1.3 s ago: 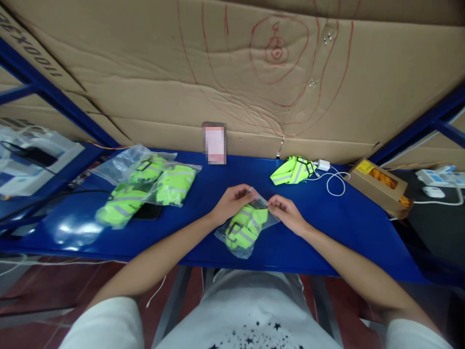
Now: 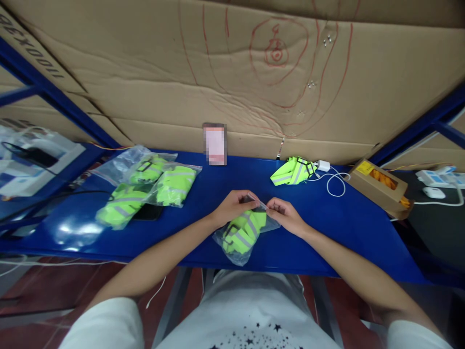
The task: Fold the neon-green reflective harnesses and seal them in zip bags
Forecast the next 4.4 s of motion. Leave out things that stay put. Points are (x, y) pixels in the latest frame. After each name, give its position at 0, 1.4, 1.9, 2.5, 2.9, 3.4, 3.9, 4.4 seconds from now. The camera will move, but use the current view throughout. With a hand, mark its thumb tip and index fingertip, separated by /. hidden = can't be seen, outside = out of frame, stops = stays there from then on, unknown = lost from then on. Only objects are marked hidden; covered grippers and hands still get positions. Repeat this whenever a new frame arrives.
zip bag with neon-green harness: (244, 232) (246, 237) (254, 214) (173, 159) (160, 162) (151, 169) stops
neon-green reflective harness with black buckle: (293, 172) (293, 172) (293, 172) (293, 172) (293, 172) (290, 168) (270, 189) (266, 191)
left hand: (261, 203)/(260, 204) (266, 211)/(262, 211) (261, 219)/(262, 193) (177, 159)/(164, 148) (160, 155)/(164, 143) (245, 196)/(252, 195) (259, 213)/(260, 186) (244, 204)/(250, 194)
right hand: (265, 209)/(267, 212) (263, 211)/(266, 214) (273, 199)/(273, 203) (274, 198)/(271, 199) (267, 205)/(263, 206) (303, 176)/(290, 164) (273, 206)/(258, 191) (276, 201)/(276, 178)

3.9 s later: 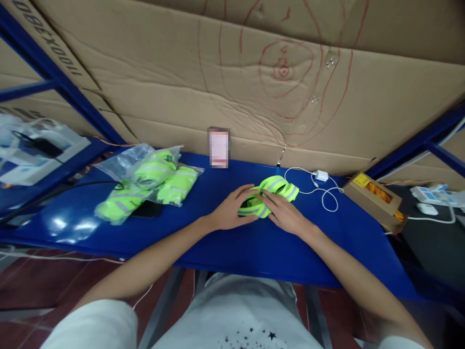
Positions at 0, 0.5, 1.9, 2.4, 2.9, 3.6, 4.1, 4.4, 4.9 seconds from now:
neon-green reflective harness with black buckle: (269, 195) (265, 197) (242, 196) (233, 195) (227, 203) (223, 201) (219, 198) stops
left hand: (257, 217)/(259, 191) (243, 208)/(250, 198) (228, 189)/(228, 180) (248, 215)/(263, 196) (252, 219)/(258, 200) (248, 207)/(254, 195) (238, 196)/(247, 189) (254, 215)/(261, 201) (252, 210)/(258, 198)
right hand: (271, 212)/(257, 196) (274, 208)/(276, 184) (284, 206)/(284, 194) (279, 213)/(259, 212) (278, 210)/(262, 209) (264, 226)/(258, 221) (268, 218)/(257, 212) (261, 223)/(252, 214) (266, 223)/(269, 229)

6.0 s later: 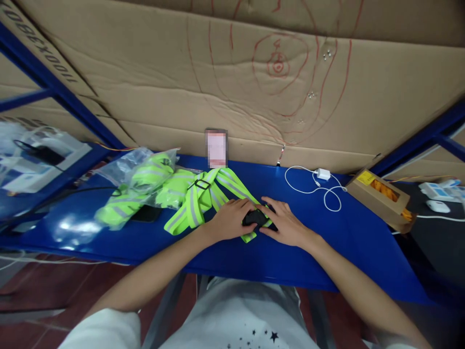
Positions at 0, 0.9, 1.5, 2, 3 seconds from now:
left hand: (255, 225)/(254, 212) (255, 223)/(252, 212) (252, 223)/(247, 217) (251, 226)/(245, 220) (245, 234)/(241, 231)
right hand: (262, 229)/(256, 207) (260, 231)/(255, 207) (260, 229)/(256, 208) (261, 232)/(256, 210) (259, 241)/(260, 223)

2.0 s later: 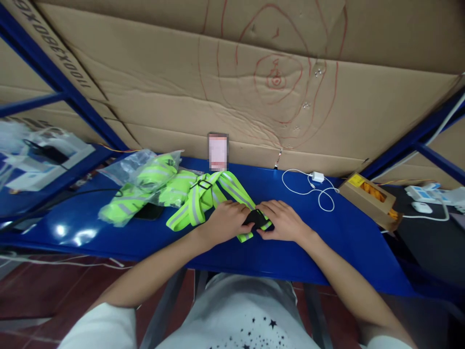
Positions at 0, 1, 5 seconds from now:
neon-green reflective harness with black buckle: (214, 198) (217, 201) (260, 223)
left hand: (250, 223)/(244, 218) (244, 231)/(240, 229) (198, 162)/(196, 155)
right hand: (259, 229)/(255, 209) (257, 239)/(258, 221) (347, 200)/(349, 183)

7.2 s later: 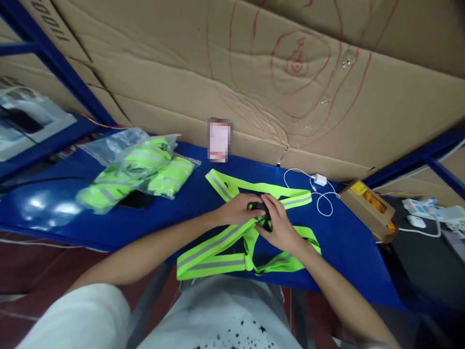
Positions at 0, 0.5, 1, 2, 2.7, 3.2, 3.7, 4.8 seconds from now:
neon-green reflective harness with black buckle: (251, 230) (250, 231) (274, 244) (254, 234) (251, 232) (254, 233) (256, 232) (251, 235)
left hand: (265, 212)/(267, 208) (266, 206)/(272, 183) (283, 230)/(288, 221) (268, 235)/(270, 225) (266, 240)/(267, 233) (265, 238)/(266, 231) (272, 242)/(273, 246) (270, 244)/(275, 246)
right hand: (261, 225)/(265, 195) (273, 220)/(269, 209) (302, 204)/(284, 207) (267, 210)/(264, 215) (268, 209)/(266, 200) (252, 229)/(253, 208) (268, 212)/(271, 214) (259, 227)/(256, 204)

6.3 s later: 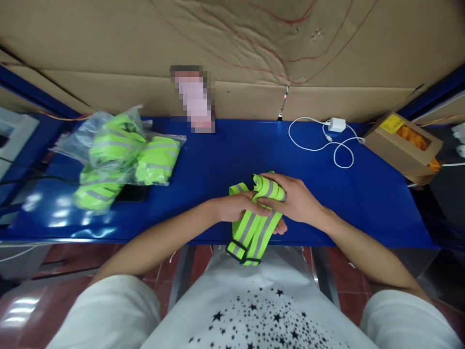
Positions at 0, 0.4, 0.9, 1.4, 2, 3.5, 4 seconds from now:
neon-green reflective harness with black buckle: (259, 215) (270, 209) (264, 207) (263, 196) (264, 196) (271, 202) (268, 202)
left hand: (276, 218)/(283, 228) (275, 233)/(287, 239) (271, 226)/(278, 232) (274, 219)/(285, 217) (277, 223)/(282, 205) (270, 229)/(281, 227) (276, 222)/(282, 223)
right hand: (259, 200)/(258, 177) (275, 182)/(276, 199) (268, 185)/(264, 183) (258, 201)/(255, 178) (260, 196)/(259, 179) (274, 174)/(270, 185) (272, 176)/(268, 168)

